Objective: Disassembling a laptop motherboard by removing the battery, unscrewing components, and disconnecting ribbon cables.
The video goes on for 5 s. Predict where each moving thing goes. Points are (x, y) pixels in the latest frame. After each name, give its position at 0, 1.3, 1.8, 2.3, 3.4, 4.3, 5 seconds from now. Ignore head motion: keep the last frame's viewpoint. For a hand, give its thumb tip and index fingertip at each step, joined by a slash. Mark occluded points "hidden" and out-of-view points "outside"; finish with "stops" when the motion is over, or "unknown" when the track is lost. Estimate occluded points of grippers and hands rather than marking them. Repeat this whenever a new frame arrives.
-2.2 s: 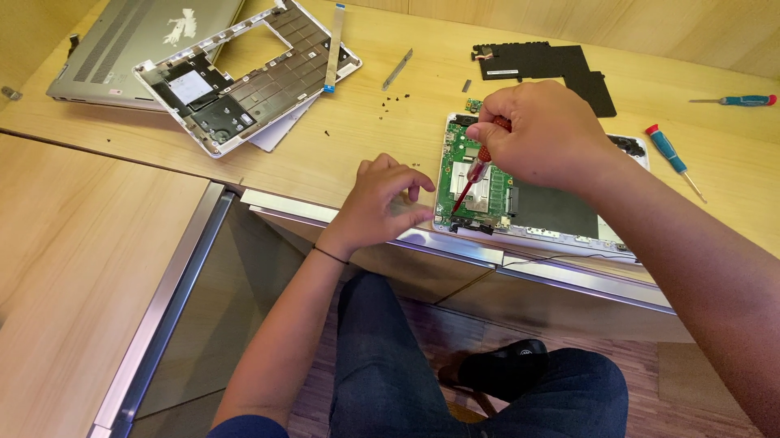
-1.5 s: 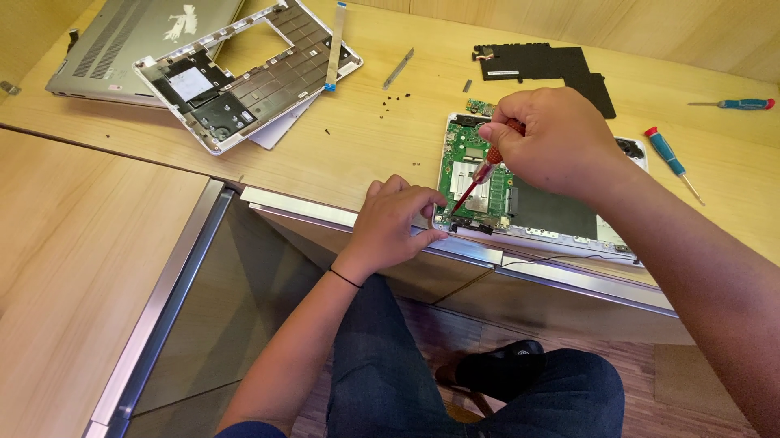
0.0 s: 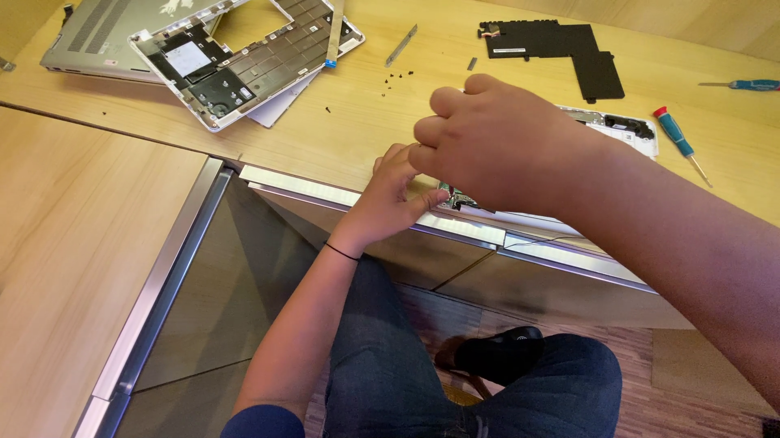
red-handled screwdriver: hidden (461, 171) (463, 166) (463, 158) (491, 139) (502, 111) (497, 111)
tiny screw: hidden hidden hidden hidden (456, 168) (417, 144) (417, 144)
left hand: (447, 193)/(447, 169) (483, 171)/(478, 158) (486, 182)/(476, 155) (468, 171)/(475, 164) (443, 173)/(459, 161) (404, 154)/(405, 151) (401, 152)/(405, 147)
right hand: (456, 173)/(436, 167) (503, 167)/(461, 145) (493, 159)/(494, 141) (504, 159)/(476, 155) (511, 122)/(498, 124) (521, 88)/(512, 90) (512, 90)/(503, 94)

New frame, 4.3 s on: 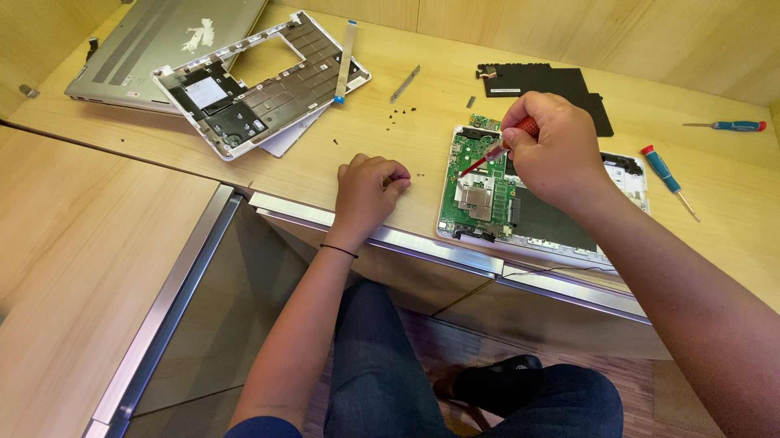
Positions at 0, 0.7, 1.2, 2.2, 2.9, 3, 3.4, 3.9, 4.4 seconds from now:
red-handled screwdriver: (497, 148) (493, 149) (494, 139) (489, 135) (495, 130) (495, 131) (486, 135) (484, 138) (470, 139)
left hand: (405, 184)/(406, 182) (403, 182)/(406, 177) (415, 192)/(418, 185) (420, 197)/(423, 190) (417, 193)/(422, 186) stops
right hand: (514, 128)/(506, 130) (506, 131)/(498, 134) (494, 134)/(499, 101) (492, 127)/(493, 108) (506, 115)/(512, 95) (505, 116)/(510, 99) (489, 130)/(487, 113) (490, 133)/(486, 119) (463, 118)/(483, 113)

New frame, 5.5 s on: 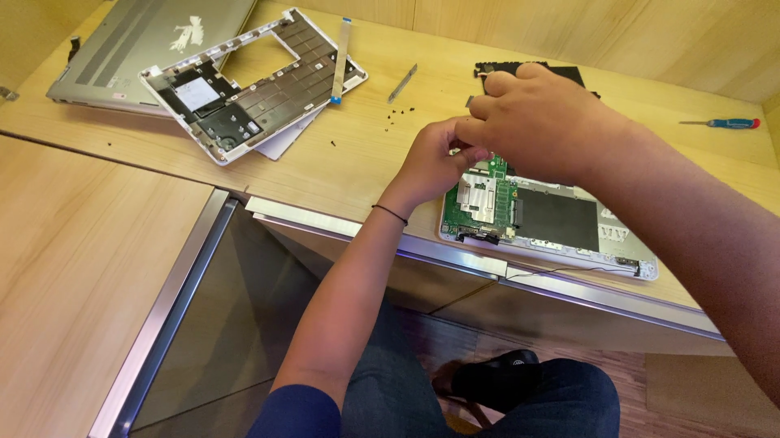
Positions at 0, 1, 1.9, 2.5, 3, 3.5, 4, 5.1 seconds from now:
red-handled screwdriver: (470, 146) (461, 165) (461, 165) (490, 134) (478, 129) (464, 154) (463, 163) hidden
left hand: (487, 154)/(484, 148) (468, 140)/(449, 139) (477, 144)/(469, 148) (500, 151)/(496, 134) (486, 155)/(458, 149) (473, 137)/(460, 130) (470, 151)/(477, 143) (478, 146)/(465, 136)
right hand: (497, 148)/(474, 142) (455, 126)/(470, 122) (485, 154)/(443, 141) (511, 139)/(511, 126) (483, 120)/(497, 123) (480, 134)/(443, 126) (464, 152)/(467, 115) (477, 134)/(480, 124)

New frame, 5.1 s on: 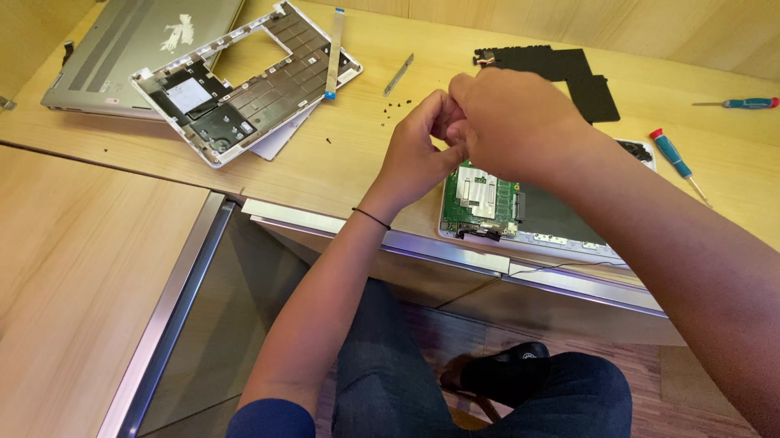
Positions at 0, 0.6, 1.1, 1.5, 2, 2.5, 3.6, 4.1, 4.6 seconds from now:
red-handled screwdriver: hidden (484, 113) (517, 87) (616, 143) (688, 179) (696, 185) (554, 123) (547, 130) (550, 129)
white laptop chassis with green motherboard: (548, 198) (548, 198) (548, 198) (548, 198) (565, 186) (575, 198) stops
tiny screw: hidden (436, 152) (411, 168) (410, 171) (410, 171) (410, 171) hidden hidden hidden
left hand: (471, 143)/(457, 133) (435, 159)/(439, 150) (412, 163)/(404, 167) (407, 157)/(402, 165) (454, 213)/(444, 215) (543, 309)/(528, 291) (476, 210)/(478, 188) stops
right hand: (470, 130)/(473, 119) (494, 99)/(488, 87) (531, 71)/(527, 70) (646, 130)/(654, 133) (719, 188)/(715, 187) (722, 192)/(727, 190) (558, 114)/(597, 67) (555, 118)/(591, 76) (562, 117)/(597, 76)

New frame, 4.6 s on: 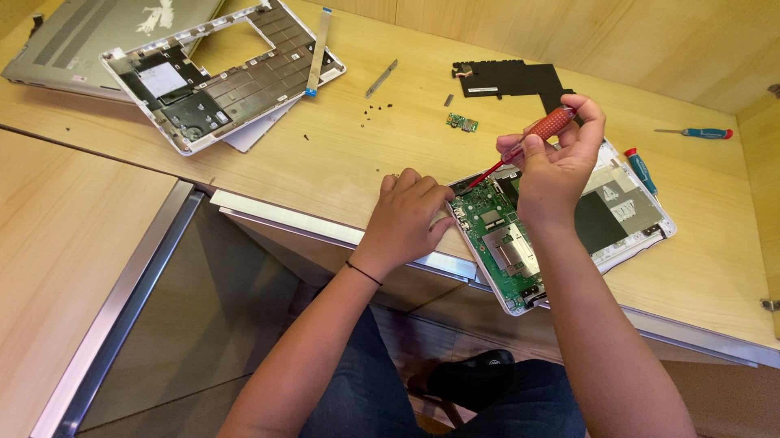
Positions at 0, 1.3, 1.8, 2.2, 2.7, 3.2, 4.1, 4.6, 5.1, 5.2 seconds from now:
red-handled screwdriver: (522, 147) (482, 163) (484, 174) (487, 155) (482, 153) (476, 146) (487, 160) (484, 159) (502, 130) (503, 127)
left hand: (448, 223)/(451, 200) (449, 218)/(449, 201) (484, 179)/(478, 181) (494, 182)/(479, 168) (497, 174)/(480, 160) (489, 173)/(482, 147) (495, 171)/(485, 154) (487, 176)/(477, 152) (446, 174)/(450, 168) (442, 169)/(444, 163)
right hand: (534, 136)/(567, 100) (483, 133)/(502, 151) (508, 174)/(478, 161) (503, 162)/(497, 147) (482, 119)/(511, 131) (471, 114)/(498, 134) (475, 125)/(491, 126) (482, 154)/(490, 149) (524, 115)/(518, 112) (529, 106)/(521, 109)

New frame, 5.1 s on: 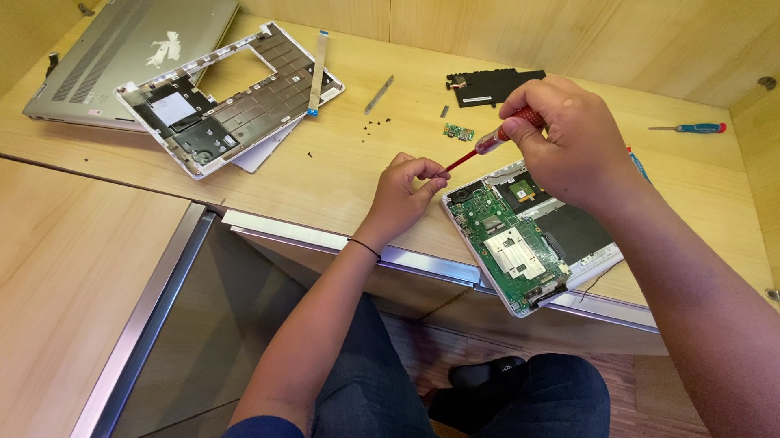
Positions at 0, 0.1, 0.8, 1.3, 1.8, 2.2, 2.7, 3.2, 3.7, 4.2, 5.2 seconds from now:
red-handled screwdriver: (494, 140) (495, 136) (520, 146) (531, 148) (536, 147) (533, 148) (529, 150) (506, 153) (515, 153) (517, 136) (517, 147)
tiny screw: (441, 174) (441, 171) (392, 176) hidden hidden hidden hidden hidden hidden hidden hidden
left hand: (445, 183)/(448, 177) (440, 178)/(442, 172) (397, 171)/(389, 175) (389, 171)/(386, 176) (387, 172)/(389, 176) (403, 191)/(400, 177) (384, 167)/(383, 168) (454, 166)/(459, 154) (513, 151)/(520, 150) (523, 155)/(505, 142) (525, 168)/(515, 150)
right hand: (513, 124)/(508, 122) (518, 116)/(510, 119) (537, 124)/(540, 130) (549, 127)/(552, 134) (552, 125)/(555, 133) (548, 125)/(552, 134) (542, 132)/(544, 133) (506, 121)/(518, 135) (530, 117)/(539, 114) (519, 122)/(537, 121) (515, 124)/(535, 125)

